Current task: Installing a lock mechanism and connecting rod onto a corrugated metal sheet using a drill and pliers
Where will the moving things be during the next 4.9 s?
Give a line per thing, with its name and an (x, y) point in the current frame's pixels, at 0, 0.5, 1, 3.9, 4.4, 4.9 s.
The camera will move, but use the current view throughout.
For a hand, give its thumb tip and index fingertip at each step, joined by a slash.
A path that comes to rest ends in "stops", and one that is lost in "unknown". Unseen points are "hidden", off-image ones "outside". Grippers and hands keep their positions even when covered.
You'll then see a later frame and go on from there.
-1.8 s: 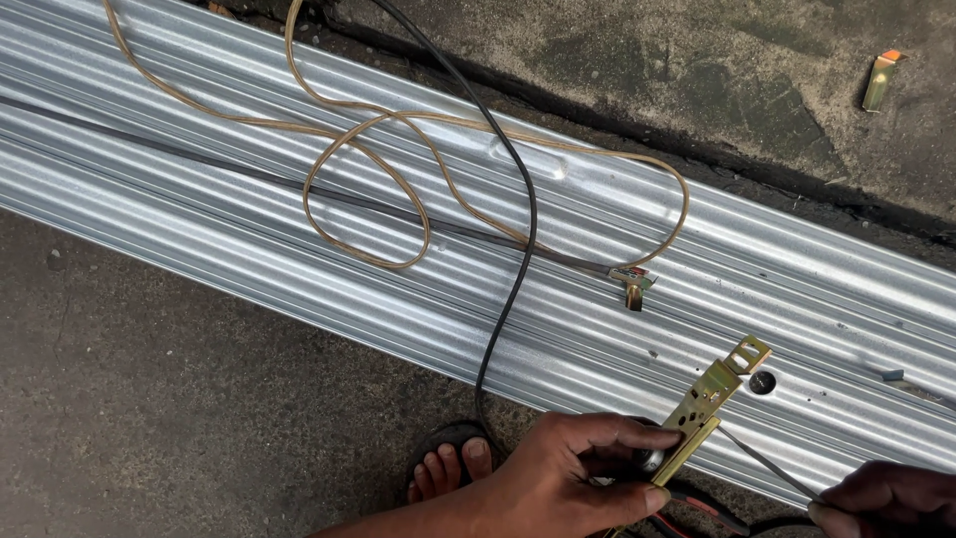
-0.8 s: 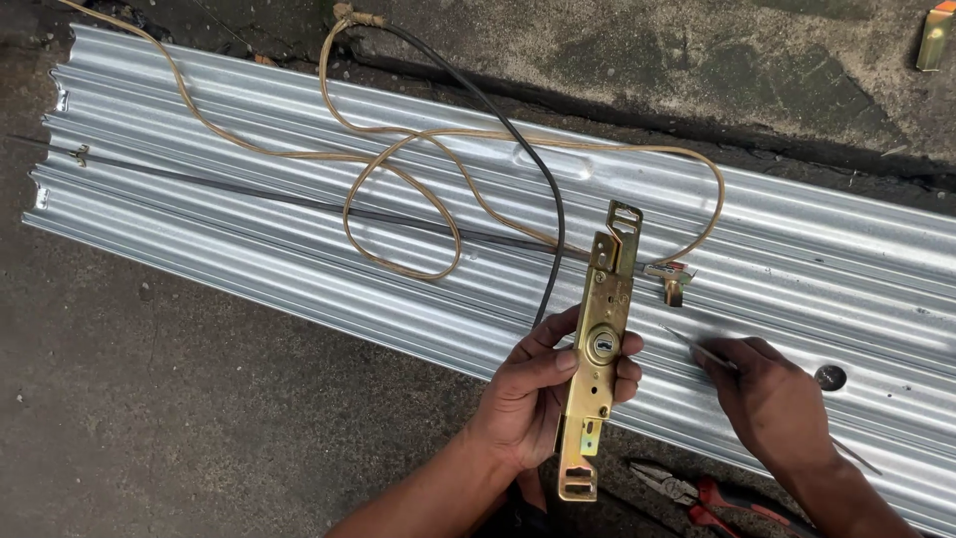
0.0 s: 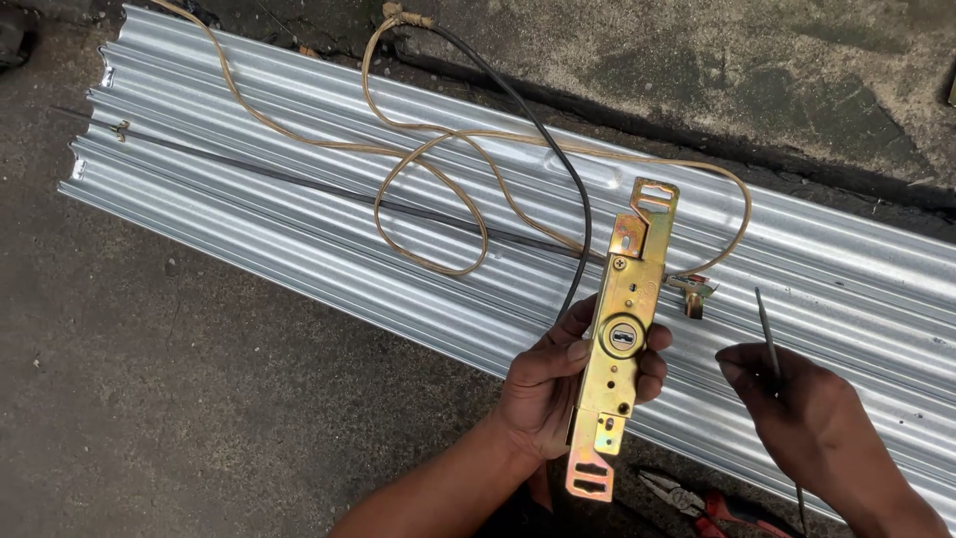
brass lock mechanism: (621, 338) (623, 324) (632, 324) (664, 347) (681, 362) (693, 371)
thin metal file tool: (780, 396) (756, 419) (741, 414) hidden hidden (767, 467)
left hand: (591, 354)/(616, 311) (602, 350)/(613, 296) (607, 345)/(626, 299) (646, 371)/(656, 314) (669, 385)/(679, 332) (681, 400)/(693, 343)
right hand: (727, 364)/(717, 373) (675, 411)/(674, 400) (652, 403)/(647, 386) unknown

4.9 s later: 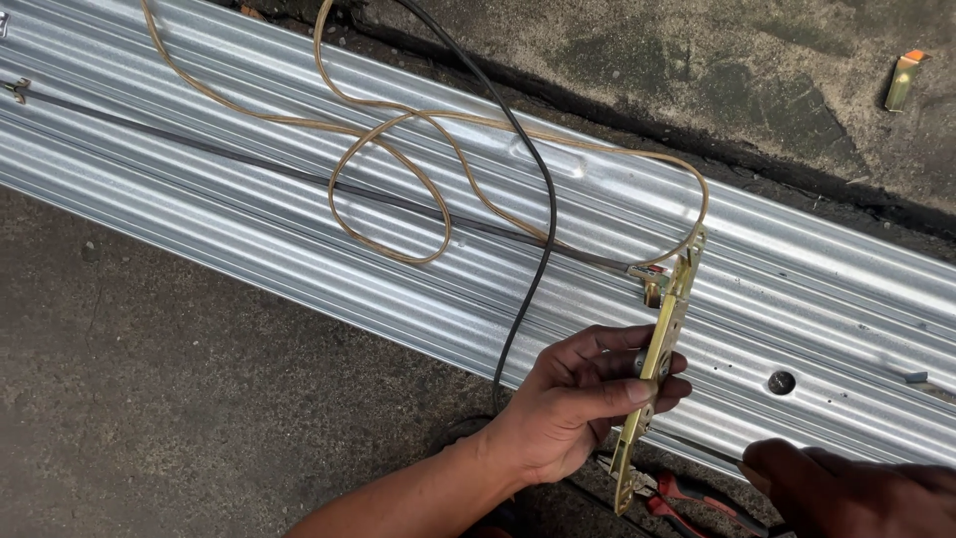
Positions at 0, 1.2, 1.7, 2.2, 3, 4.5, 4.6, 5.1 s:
brass lock mechanism: (657, 366) (678, 402) (659, 403) (730, 428) (696, 414) (635, 397) (622, 390) (589, 401)
thin metal file tool: (720, 454) (696, 496) (683, 480) (712, 501) (697, 489) (655, 454) (658, 453) (732, 478)
left hand: (646, 396)/(658, 337) (666, 438)/(677, 380) (661, 426)/(657, 379) (682, 489)/(703, 436) (680, 455)/(694, 396) (659, 395)/(673, 409) (645, 385)/(655, 400) (620, 377)/(614, 368)
right hand: outside/(740, 453) (704, 495)/(692, 490) (694, 504)/(699, 481) (685, 480)/(712, 522) (677, 488)/(720, 527) (664, 475)/(686, 484) (671, 490)/(695, 501) (722, 479)/(759, 526)

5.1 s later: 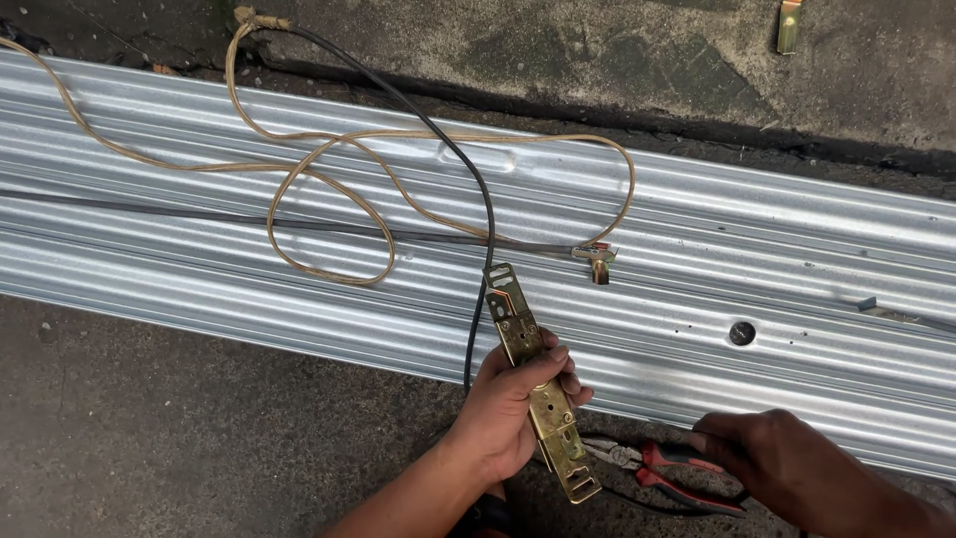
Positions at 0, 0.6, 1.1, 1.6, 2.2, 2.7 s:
brass lock mechanism: (541, 384) (565, 390) (557, 381) (561, 383) (569, 365) (559, 364)
thin metal file tool: (699, 433) (712, 449) (701, 443) (690, 437) (674, 396) (643, 368)
left hand: (566, 356)/(559, 348) (602, 381)/(590, 362) (595, 371)/(581, 353) (602, 386)/(588, 355) (622, 387)/(609, 368) (598, 404)/(586, 387)
right hand: (689, 436)/(732, 475) (700, 444)/(672, 467) (692, 438)/(686, 462) (686, 441)/(677, 454) (704, 348)/(697, 351) (687, 328)/(685, 336)

